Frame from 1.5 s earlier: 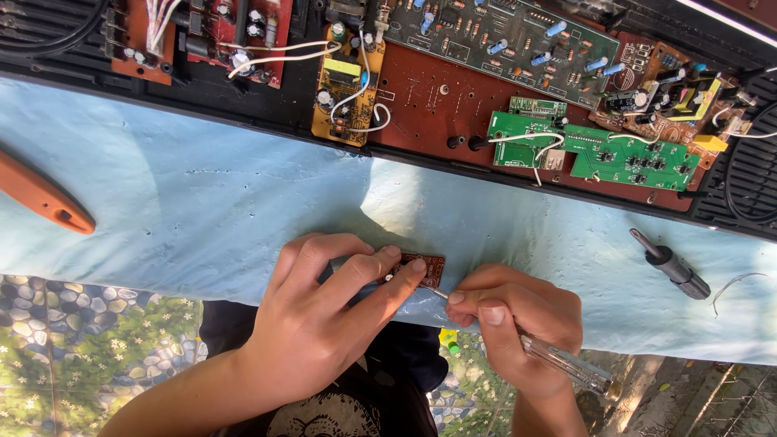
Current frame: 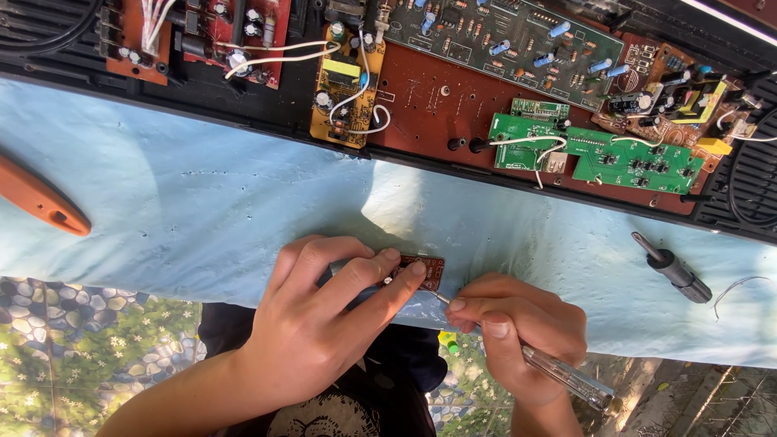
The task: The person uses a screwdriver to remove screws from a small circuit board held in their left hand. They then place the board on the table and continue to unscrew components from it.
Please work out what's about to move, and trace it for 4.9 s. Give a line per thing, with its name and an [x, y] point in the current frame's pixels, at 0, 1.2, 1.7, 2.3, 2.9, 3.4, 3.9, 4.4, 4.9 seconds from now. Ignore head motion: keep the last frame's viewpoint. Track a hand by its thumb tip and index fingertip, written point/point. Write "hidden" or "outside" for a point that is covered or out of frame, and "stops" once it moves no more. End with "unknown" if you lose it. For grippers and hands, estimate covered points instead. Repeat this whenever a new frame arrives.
clear-handled screwdriver: [532, 354] [527, 354] [525, 351] [517, 366] [525, 365] [523, 361] [529, 359] [529, 350] [524, 349]
right hand: [492, 314]/[460, 309] [486, 318]/[459, 310] [484, 315]/[460, 310] [479, 335]/[457, 317] [482, 327]/[463, 315] [484, 321]/[457, 311] [491, 321]/[459, 311] [490, 309]/[457, 307] [483, 310]/[453, 311]

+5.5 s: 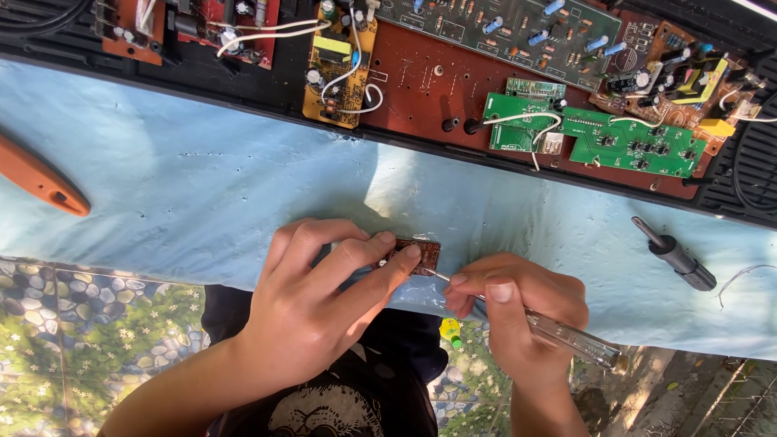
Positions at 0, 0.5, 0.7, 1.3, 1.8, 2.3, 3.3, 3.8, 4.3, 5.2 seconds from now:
clear-handled screwdriver: [529, 319] [525, 314] [516, 324] [521, 315] [524, 316] [523, 313] [505, 328] [510, 328] [511, 327] [509, 336]
right hand: [494, 277]/[455, 283] [478, 275]/[446, 283] [478, 281]/[446, 288] [490, 274]/[452, 283] [492, 274]/[456, 283] [485, 273]/[451, 282] [456, 290]/[441, 290] [460, 287]/[442, 289] [460, 286]/[442, 288] [457, 291]/[442, 292]

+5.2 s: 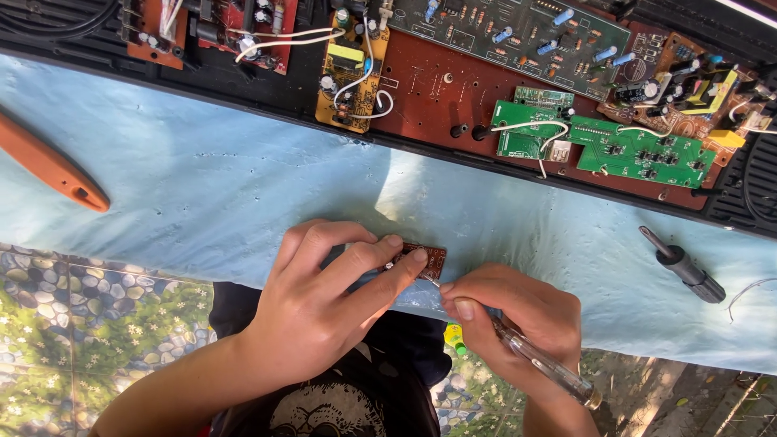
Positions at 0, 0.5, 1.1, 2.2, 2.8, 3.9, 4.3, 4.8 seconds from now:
clear-handled screwdriver: [512, 341] [509, 346] [472, 358] [462, 368] [469, 360] [491, 350] [493, 354] [485, 358]
right hand: [461, 295]/[446, 296] [462, 297]/[447, 294] [440, 317]/[443, 305] [430, 312]/[429, 298] [430, 311]/[434, 301] [442, 300]/[439, 297] [440, 303]/[436, 301] [436, 306]/[440, 302]

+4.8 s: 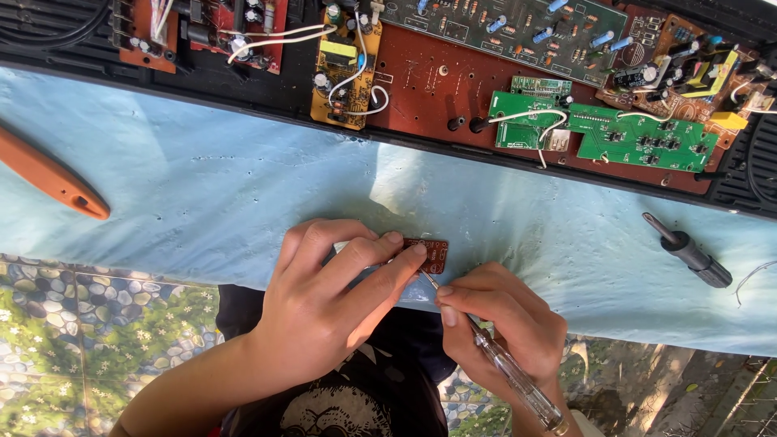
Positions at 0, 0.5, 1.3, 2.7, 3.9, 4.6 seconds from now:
clear-handled screwdriver: [493, 352] [483, 357] [478, 349] [478, 350] [511, 344] [501, 349]

